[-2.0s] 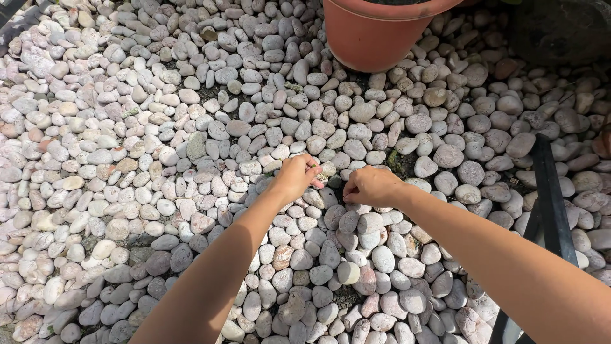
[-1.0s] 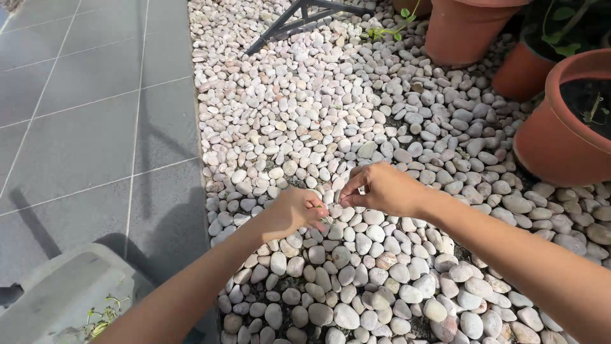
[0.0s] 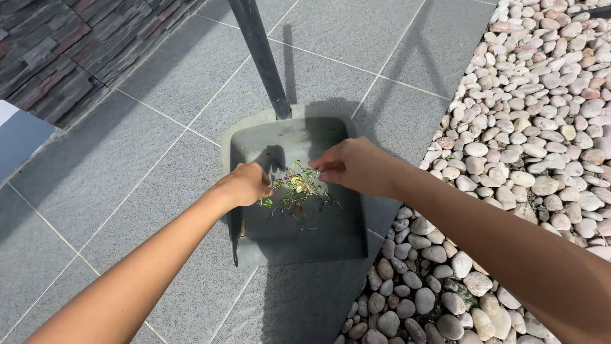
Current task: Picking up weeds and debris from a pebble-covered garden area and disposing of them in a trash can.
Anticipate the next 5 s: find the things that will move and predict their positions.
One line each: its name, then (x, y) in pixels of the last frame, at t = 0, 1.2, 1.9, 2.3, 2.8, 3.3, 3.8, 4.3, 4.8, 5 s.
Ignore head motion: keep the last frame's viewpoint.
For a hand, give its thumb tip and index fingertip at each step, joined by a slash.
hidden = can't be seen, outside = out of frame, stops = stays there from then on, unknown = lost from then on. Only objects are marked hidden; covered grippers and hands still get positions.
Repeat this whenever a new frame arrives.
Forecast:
bunch of small green weeds: (268, 189) (308, 185) stops
tiny green seedling: hidden (462, 239) (462, 239) (464, 237) (465, 235) (443, 215) (316, 192) hidden hidden hidden
left hand: (271, 191)/(268, 187) (456, 231)/(447, 226) (480, 225)/(481, 219) (449, 224)/(460, 228) (450, 225)/(457, 226) (441, 211)/(437, 210) (307, 192)/(306, 192) (409, 220)/(417, 219) (414, 214)/(419, 216) (412, 210)/(420, 213)
right hand: (324, 179)/(315, 167) (516, 259)/(510, 250) (525, 264)/(518, 256) (529, 264)/(522, 256) (530, 267)/(524, 258) (512, 255)/(505, 244) (433, 217)/(420, 207) (485, 239)/(474, 227) (507, 247)/(498, 238) (508, 248)/(501, 238)

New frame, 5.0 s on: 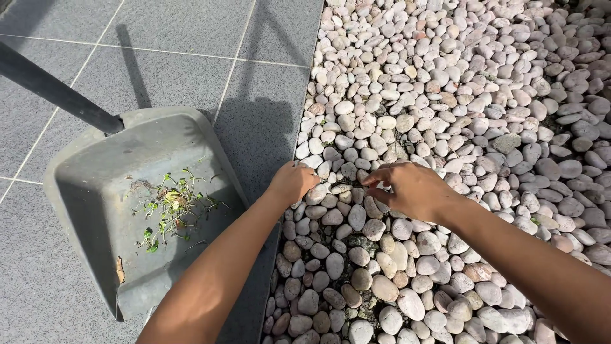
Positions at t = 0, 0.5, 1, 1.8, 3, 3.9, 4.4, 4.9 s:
small green leafy weed: (330, 145) (330, 145) (330, 145) (330, 145) (336, 141) (321, 141) (185, 185) hidden
left hand: (303, 183)/(311, 183) (301, 179)/(303, 185) (305, 188)/(294, 190) (262, 186)/(258, 184) (326, 143)/(326, 143) (316, 141)/(312, 140) (194, 182)/(188, 179) (295, 155)/(291, 150)
right hand: (367, 193)/(364, 185) (375, 192)/(369, 185) (378, 194)/(373, 188) (372, 192)/(365, 186) (389, 175)/(388, 173) (371, 180)/(364, 175) (291, 184)/(286, 179) (352, 166)/(347, 163)

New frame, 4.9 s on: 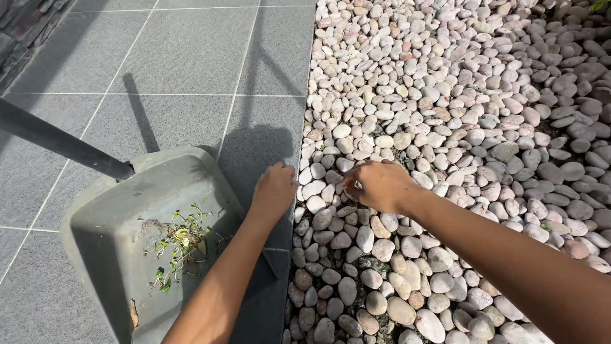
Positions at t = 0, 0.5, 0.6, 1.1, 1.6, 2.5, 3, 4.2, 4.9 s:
left hand: (295, 182)/(291, 178) (331, 166)/(324, 152) (331, 164)/(323, 151) (356, 154)/(347, 152) (319, 151)/(318, 144) (322, 141)/(323, 137) (371, 147)/(374, 147) (377, 144)/(378, 145) (344, 171)/(340, 171)
right hand: (350, 190)/(346, 186) (382, 190)/(376, 185) (385, 189)/(380, 186) (387, 188)/(383, 185) (396, 178)/(390, 176) (391, 186)/(391, 181) (399, 178)/(400, 175) (396, 182)/(396, 183) (373, 171)/(373, 173)

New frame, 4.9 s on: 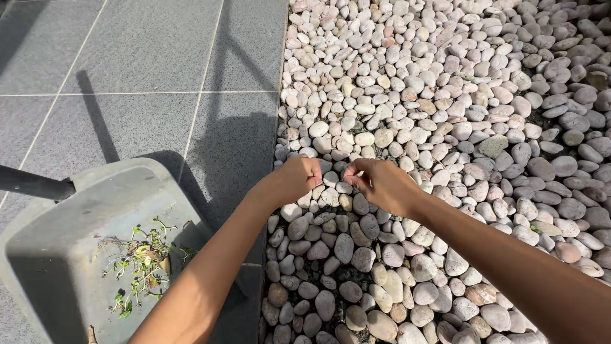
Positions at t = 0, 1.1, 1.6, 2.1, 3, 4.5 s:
left hand: (318, 176)/(313, 176) (238, 208)/(225, 203) (368, 176)/(363, 169) (413, 147)/(406, 141) (378, 153)/(382, 153) (360, 192)/(362, 186)
right hand: (346, 178)/(348, 179) (304, 188)/(295, 179) (437, 164)/(435, 159) (458, 172)/(456, 169) (447, 161)/(451, 162) (446, 164)/(448, 165)

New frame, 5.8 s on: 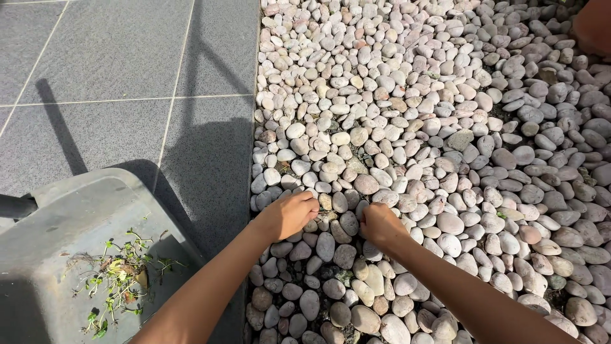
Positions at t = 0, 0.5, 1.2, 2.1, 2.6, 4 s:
dry twig debris: (319, 210) (310, 207) (132, 249) hidden hidden hidden
left hand: (313, 214)/(310, 213) (302, 220)/(297, 221) (124, 270)/(123, 254) (411, 212)/(390, 210) (476, 217)/(478, 207) (476, 204)/(476, 204)
right hand: (364, 223)/(366, 224) (316, 226)/(318, 224) (189, 242)/(172, 223) (447, 240)/(438, 231) (534, 259)/(531, 255) (510, 209)/(504, 198)

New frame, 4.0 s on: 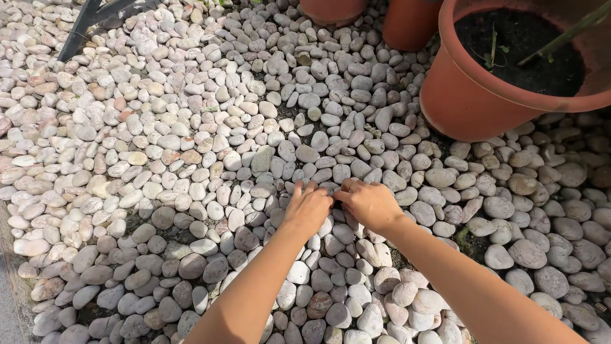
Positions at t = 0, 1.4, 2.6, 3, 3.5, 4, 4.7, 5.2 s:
small weed with thin roots: (334, 198) (358, 195) (364, 198) (349, 189) (346, 185) (349, 188) (346, 189) (353, 183)
left hand: (325, 210)/(327, 207) (356, 202)/(356, 198) (367, 200)/(362, 198) (357, 192)/(354, 191) (353, 187)/(349, 186) (357, 190)/(352, 186) (351, 193)/(348, 191) (359, 185)/(356, 180)
right hand: (345, 203)/(337, 196) (364, 200)/(368, 194) (413, 195)/(416, 189) (398, 170)/(408, 163) (408, 149)/(410, 147) (406, 152)/(409, 153) (408, 153)/(412, 152) (384, 159)/(387, 155)

